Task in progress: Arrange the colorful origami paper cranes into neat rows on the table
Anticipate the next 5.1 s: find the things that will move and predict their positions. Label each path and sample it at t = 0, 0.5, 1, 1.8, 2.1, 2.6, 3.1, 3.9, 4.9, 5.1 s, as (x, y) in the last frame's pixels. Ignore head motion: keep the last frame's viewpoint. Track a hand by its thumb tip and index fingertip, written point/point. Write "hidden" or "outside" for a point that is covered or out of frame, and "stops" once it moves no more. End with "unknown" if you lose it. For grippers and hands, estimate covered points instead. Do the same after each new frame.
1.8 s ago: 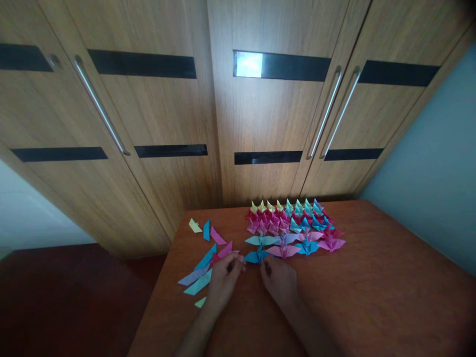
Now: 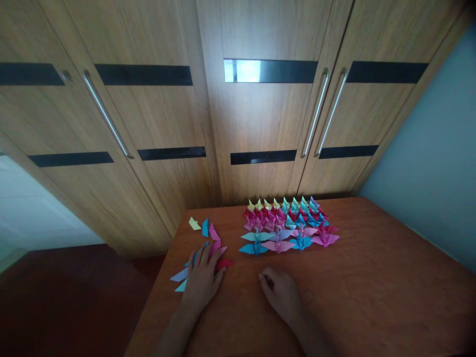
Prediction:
red origami boat: (225, 264) (223, 260) (220, 255) (218, 257) (250, 274) (260, 272) (263, 264) (267, 259) stops
left hand: (221, 267)/(222, 250) (219, 266)/(221, 257) (219, 260)/(219, 252) (215, 257)/(214, 252) (248, 275)/(245, 276) (275, 319)/(277, 284) (285, 306)/(279, 279) (285, 300)/(280, 274) (201, 299)/(201, 292) (203, 299)/(203, 297)
right hand: (264, 275)/(263, 284) (264, 274)/(264, 284) (264, 275)/(263, 284) (263, 272)/(263, 283) (266, 274)/(263, 277) (277, 269)/(272, 268) (295, 272)/(290, 272) stops

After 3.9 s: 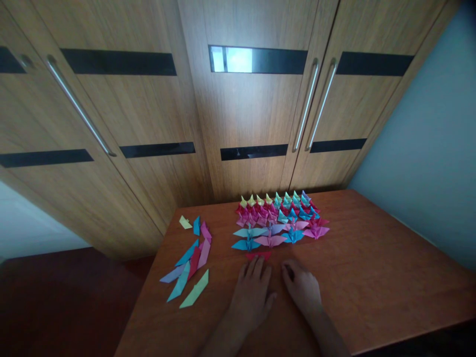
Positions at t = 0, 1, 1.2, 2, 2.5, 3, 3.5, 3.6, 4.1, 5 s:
pale green origami boat: (196, 291) (197, 290) (198, 291) (264, 282) (287, 260) (285, 254) stops
left hand: (277, 294)/(272, 269) (192, 299)/(192, 293) (194, 300)/(194, 298) (258, 284)/(261, 283) (257, 287)/(262, 285) (257, 289)/(264, 287) (257, 289)/(264, 287) (255, 287)/(262, 285) (193, 268)/(194, 260) (190, 264)/(191, 253)
right hand: (287, 268)/(282, 268) (287, 270)/(283, 270) (286, 270)/(282, 270) (274, 282)/(271, 280) (297, 257)/(299, 254) (296, 252)/(298, 248) (298, 252)/(299, 247) (295, 255)/(294, 253) (276, 276)/(271, 278) (276, 276)/(272, 277)

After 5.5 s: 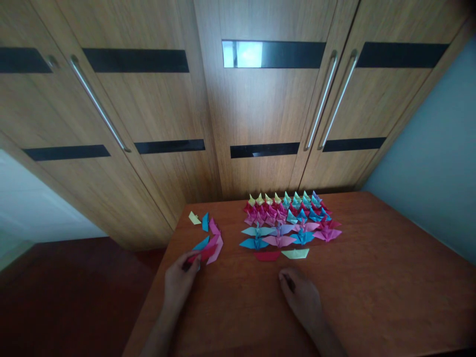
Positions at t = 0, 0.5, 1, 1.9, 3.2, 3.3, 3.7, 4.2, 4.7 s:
red origami boat: (201, 256) (257, 281) (268, 294) (324, 253) stops
light turquoise origami boat: (189, 278) (189, 278) (189, 278) (189, 278) (204, 273) (199, 274) (198, 278) (202, 277) (236, 277)
left hand: (200, 257)/(199, 254) (249, 281)/(251, 280) (261, 296)/(265, 294) (262, 300)/(268, 301) (206, 277)/(210, 266) (198, 277)/(200, 266) (194, 280)/(193, 276) (199, 281)/(200, 278) (235, 279)/(238, 274)
right hand: (285, 277)/(279, 278) (283, 284)/(277, 284) (278, 295)/(273, 296) (331, 250)/(337, 257) (281, 282)/(276, 283) (281, 281)/(276, 282) (281, 281)/(276, 283) (281, 281)/(276, 284) (283, 275)/(281, 282)

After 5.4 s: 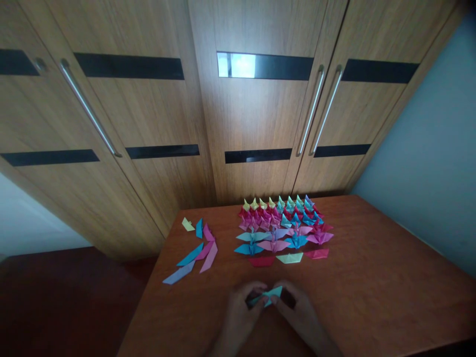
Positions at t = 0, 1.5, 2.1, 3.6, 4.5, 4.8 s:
light turquoise origami boat: (268, 296) (341, 249) stops
blue origami boat: (190, 256) (190, 256) (191, 257) (252, 267) (281, 274) (280, 270)
left hand: (265, 299)/(269, 290) (261, 302)/(269, 303) (187, 265)/(189, 253) (241, 280)/(247, 266) (296, 321)/(296, 291) (292, 314)/(293, 286)
right hand: (274, 295)/(273, 294) (352, 248)/(355, 248) (279, 283)/(273, 281) (283, 280)/(276, 281) (301, 285)/(295, 285) (300, 285)/(294, 285)

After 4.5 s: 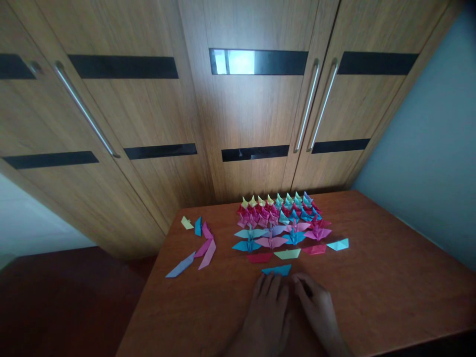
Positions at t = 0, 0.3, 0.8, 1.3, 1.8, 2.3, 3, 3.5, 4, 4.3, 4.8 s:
lavender origami boat: (181, 266) (181, 266) (181, 266) (181, 266) (181, 266) (180, 266) (275, 285) (311, 269) (306, 264) stops
left hand: (291, 316)/(292, 286) (287, 309)/(289, 282) (289, 309)/(290, 282) (283, 308)/(287, 282) (178, 268)/(176, 262) (177, 272)/(177, 266) (265, 298)/(274, 285) (254, 296)/(264, 293) (254, 296)/(264, 298) (254, 296)/(264, 299) (247, 288)/(256, 288)
right hand: (297, 280)/(291, 281) (296, 281)/(290, 280) (295, 281)/(289, 281) (295, 282)/(289, 281) (294, 282)/(289, 283) (294, 282)/(289, 282) (285, 286)/(278, 291) (314, 267)/(317, 262) (312, 262)/(317, 257) (310, 259)/(317, 253) (303, 269)/(303, 266)

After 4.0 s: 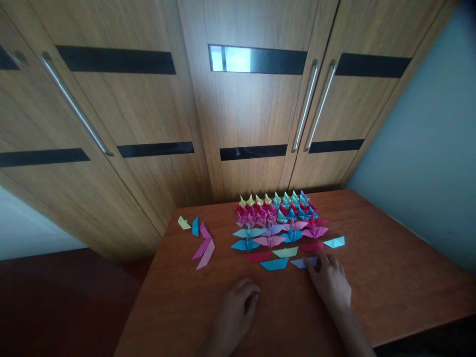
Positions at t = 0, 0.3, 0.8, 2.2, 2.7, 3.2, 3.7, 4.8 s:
light pink origami boat: (206, 255) (206, 255) (206, 255) (209, 257) (235, 268) (266, 289) (337, 259) (330, 254)
left hand: (254, 295)/(264, 297) (254, 295)/(264, 298) (247, 287)/(256, 287) (207, 261)/(209, 254) (230, 269)/(235, 265) (262, 292)/(265, 285) (248, 292)/(252, 291) (249, 296)/(256, 295)
right hand: (310, 260)/(315, 255) (308, 257)/(315, 251) (302, 267)/(301, 264) (282, 284)/(275, 283) (279, 283)/(273, 283) (267, 291)/(266, 293) (340, 260)/(339, 262) (338, 256)/(342, 253)

